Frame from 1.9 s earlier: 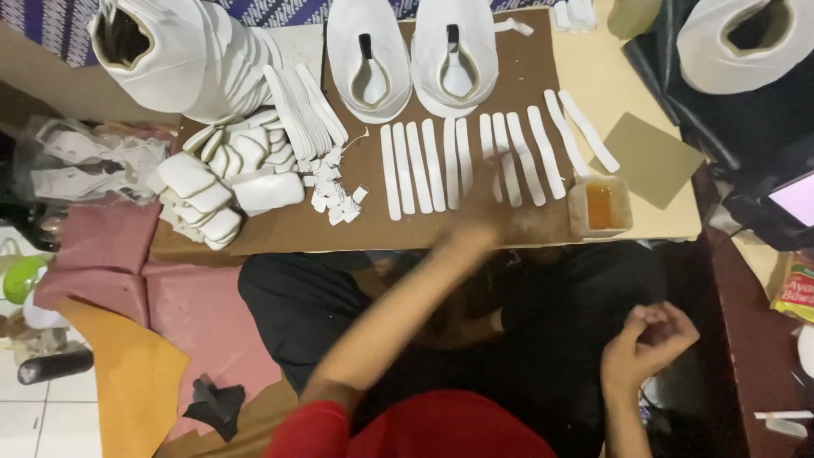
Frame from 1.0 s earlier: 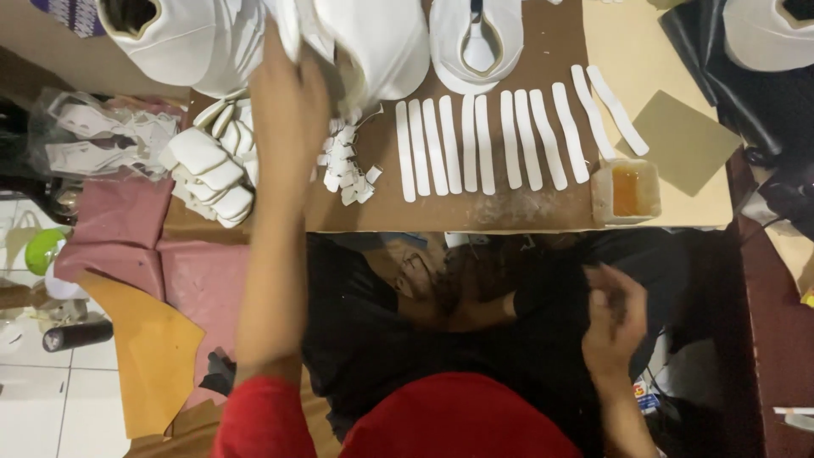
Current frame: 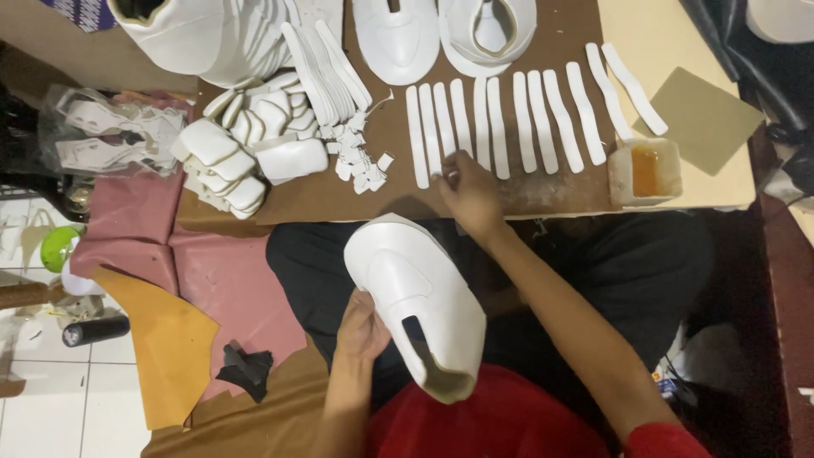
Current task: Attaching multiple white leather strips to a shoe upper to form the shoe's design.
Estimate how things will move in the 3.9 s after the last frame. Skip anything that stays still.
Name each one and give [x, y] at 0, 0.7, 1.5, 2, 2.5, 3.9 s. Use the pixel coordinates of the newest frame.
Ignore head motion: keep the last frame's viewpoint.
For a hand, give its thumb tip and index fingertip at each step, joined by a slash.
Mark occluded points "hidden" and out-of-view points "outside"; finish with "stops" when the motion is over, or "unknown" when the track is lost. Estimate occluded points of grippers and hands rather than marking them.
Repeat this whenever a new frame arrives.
white leather shoe upper: [417, 303] [418, 307] [420, 317] [397, 288] [435, 308] [475, 304]
long white leather strip: [430, 131] [430, 131] [425, 124] [531, 145] [608, 272] [585, 326]
left hand: [367, 294]/[386, 269] [366, 301]/[386, 276] [365, 300]/[395, 283] [351, 306]/[375, 264] [393, 287]/[440, 254] [450, 281]/[463, 252]
right hand: [432, 178]/[445, 168] [431, 164]/[445, 143] [432, 132]/[437, 131] [536, 178]/[519, 139] [568, 312]/[552, 298] [597, 339]/[599, 317]

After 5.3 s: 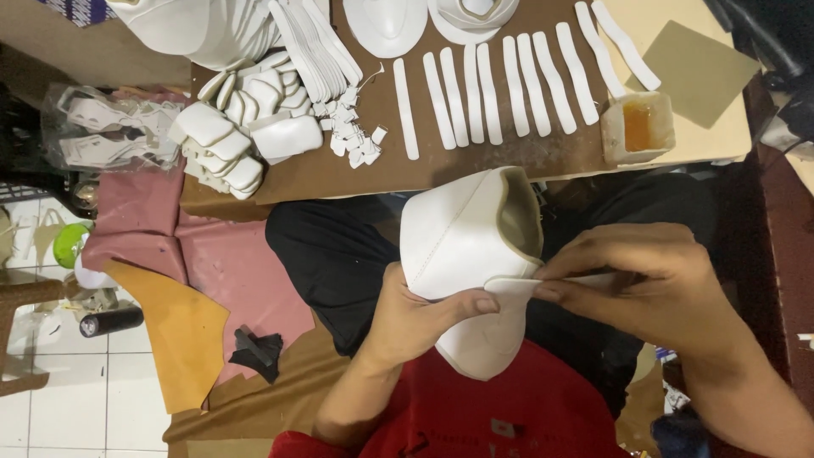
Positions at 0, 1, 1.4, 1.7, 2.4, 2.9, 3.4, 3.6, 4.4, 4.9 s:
white leather shoe upper: [471, 265] [469, 268] [461, 234] [458, 256] [408, 300] [403, 304] [406, 296] [398, 276] [445, 252] [446, 255]
long white leather strip: [553, 284] [558, 268] [557, 256] [540, 268] [457, 266] [441, 280] [442, 265] [432, 221] [515, 228] [520, 230]
long white leather strip: [439, 100] [439, 100] [439, 100] [439, 100] [439, 100] [426, 84] [421, 57] [484, 38] [504, 261] [513, 267]
left hand: [487, 309]/[482, 265] [485, 278]/[477, 256] [484, 275]/[476, 246] [485, 297]/[475, 264] [401, 299]/[388, 251] [376, 309]/[369, 267] [368, 302]/[375, 260] [350, 259]/[373, 228] [428, 264]/[444, 266] [459, 300]/[449, 270]
right hand: [550, 299]/[548, 278] [543, 279]/[545, 261] [521, 292]/[523, 240] [503, 302]/[503, 256] [467, 135]/[480, 124] [431, 97]/[431, 90] [436, 68]/[436, 38] [503, 41]/[492, 28] [508, 288]/[505, 264] [509, 288]/[510, 264]

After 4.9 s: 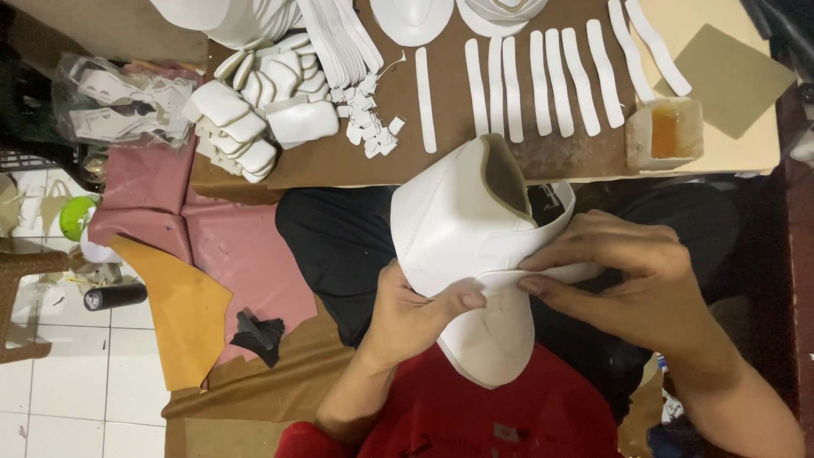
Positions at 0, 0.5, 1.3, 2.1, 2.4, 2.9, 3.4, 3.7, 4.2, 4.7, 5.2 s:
white leather shoe upper: [466, 254] [464, 251] [464, 251] [432, 226] [452, 233] [445, 222] [454, 226] [471, 252] [465, 250] [465, 246] [465, 284]
long white leather strip: [544, 234] [540, 230] [532, 226] [497, 196] [520, 199] [520, 199] [538, 212] [511, 200] [530, 210] [535, 220] [537, 273]
long white leather strip: [544, 275] [550, 271] [540, 258] [533, 205] [576, 199] [572, 200] [591, 211] [575, 210] [550, 242] [542, 256] [526, 305]
left hand: [476, 301]/[468, 270] [478, 287]/[469, 250] [452, 268]/[455, 276] [473, 246]/[419, 198] [464, 236]/[430, 192] [478, 229]/[453, 203] [468, 232]/[438, 191] [436, 217]/[445, 193] [443, 217]/[456, 210] [463, 254]/[464, 231] [482, 296]/[470, 255]
right hand: [530, 294]/[533, 269] [522, 289]/[527, 263] [520, 283]/[529, 256] [496, 271]/[515, 248] [485, 247]/[499, 243] [469, 252]/[493, 237] [502, 248]/[512, 225] [596, 200]/[612, 195] [529, 262]/[516, 241] [518, 256]/[518, 244] [568, 263]/[539, 233]

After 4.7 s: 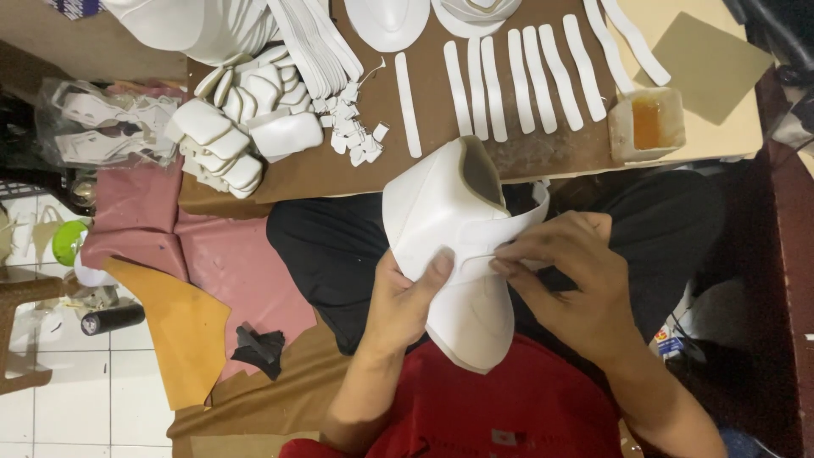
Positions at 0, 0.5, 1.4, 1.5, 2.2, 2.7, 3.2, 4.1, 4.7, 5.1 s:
white leather shoe upper: [452, 252] [455, 289] [447, 267] [446, 265] [447, 262] [448, 255] [475, 253] [478, 250] [490, 238] [500, 243]
long white leather strip: [519, 223] [526, 274] [511, 267] [507, 265] [525, 263] [527, 237] [513, 197] [516, 213] [531, 195] [545, 189]
long white leather strip: [521, 263] [513, 308] [530, 286] [523, 282] [517, 290] [505, 272] [526, 224] [524, 239] [539, 222] [547, 219]
left hand: [449, 261]/[450, 237] [472, 301]/[458, 260] [443, 260]/[452, 264] [444, 260]/[453, 261] [462, 281]/[453, 258] [462, 258]/[447, 229] [483, 256]/[460, 227] [480, 235]/[458, 202] [486, 223]/[473, 195] [484, 225]/[484, 215]
right hand: [504, 260]/[502, 248] [554, 263]/[526, 233] [532, 303]/[527, 294] [519, 295]/[502, 256] [504, 283]/[511, 253] [498, 248]/[505, 204] [470, 250]/[512, 198] [481, 250]/[508, 210] [496, 234]/[522, 206] [511, 224]/[537, 201]

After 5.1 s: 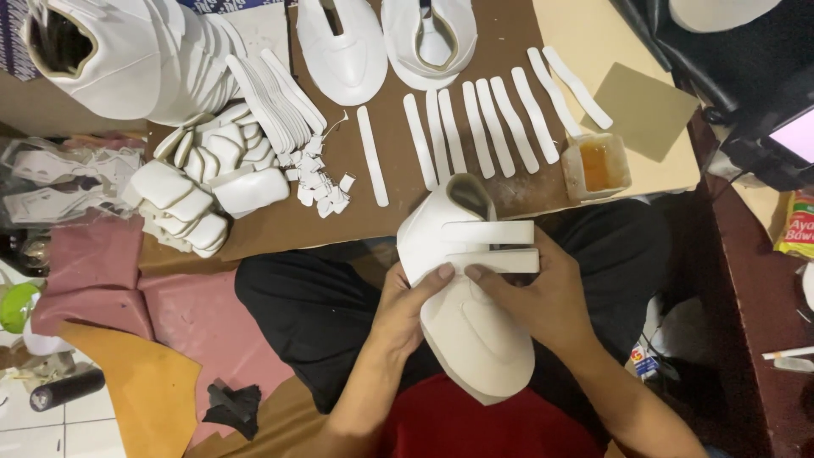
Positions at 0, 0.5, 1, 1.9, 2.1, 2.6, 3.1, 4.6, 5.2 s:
white leather shoe upper: [464, 288] [427, 310] [428, 329] [452, 325] [447, 319] [498, 229] [494, 212] [424, 197] [430, 184]
long white leather strip: [501, 233] [453, 213] [489, 239] [441, 272] [441, 260] [522, 185] [523, 159] [435, 157] [442, 156]
long white leather strip: [506, 261] [434, 233] [453, 257] [434, 299] [433, 287] [497, 211] [499, 188] [416, 173] [424, 166]
small white leather tab: hidden hidden hidden hidden hidden hidden hidden [320, 266] [399, 264]
left hand: [447, 271]/[448, 260] [419, 242]/[449, 253] [438, 283]/[464, 260] [420, 280]/[438, 266] [406, 272]/[423, 274] [374, 258]/[421, 247] [376, 245]/[382, 241] [328, 258]/[322, 259] [392, 259]/[392, 252]
right hand: [472, 270]/[495, 245] [526, 245]/[493, 237] [519, 312]/[505, 244] [516, 276]/[503, 262] [512, 280]/[501, 267] [600, 215]/[604, 198] [589, 203]/[598, 179] [474, 196]/[477, 186] [520, 193]/[535, 148]

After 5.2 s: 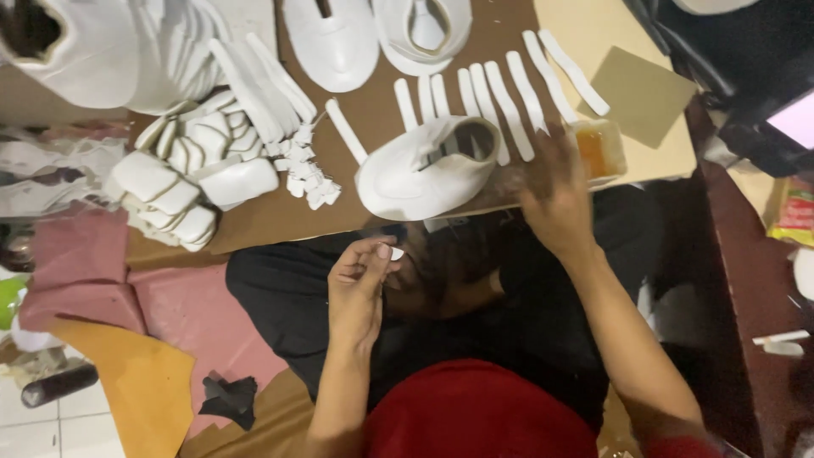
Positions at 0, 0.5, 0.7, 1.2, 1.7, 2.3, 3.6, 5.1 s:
small white leather tab: [394, 253] [447, 247] [435, 240] [432, 242] [432, 247] [463, 258] [466, 270] [456, 259]
left hand: [386, 248]/[387, 241] [440, 257]/[439, 237] [425, 253]/[435, 226] [421, 256]/[426, 232] [422, 253]/[425, 234] [442, 262]/[455, 261] [459, 274]/[457, 262] [445, 266]/[451, 246]
right hand: [517, 181]/[534, 134] [585, 167]/[595, 166] [607, 159]/[609, 167] [600, 186]/[611, 178] [665, 198]/[747, 183] [497, 248]/[510, 197] [479, 270]/[503, 232] [494, 282]/[468, 254]

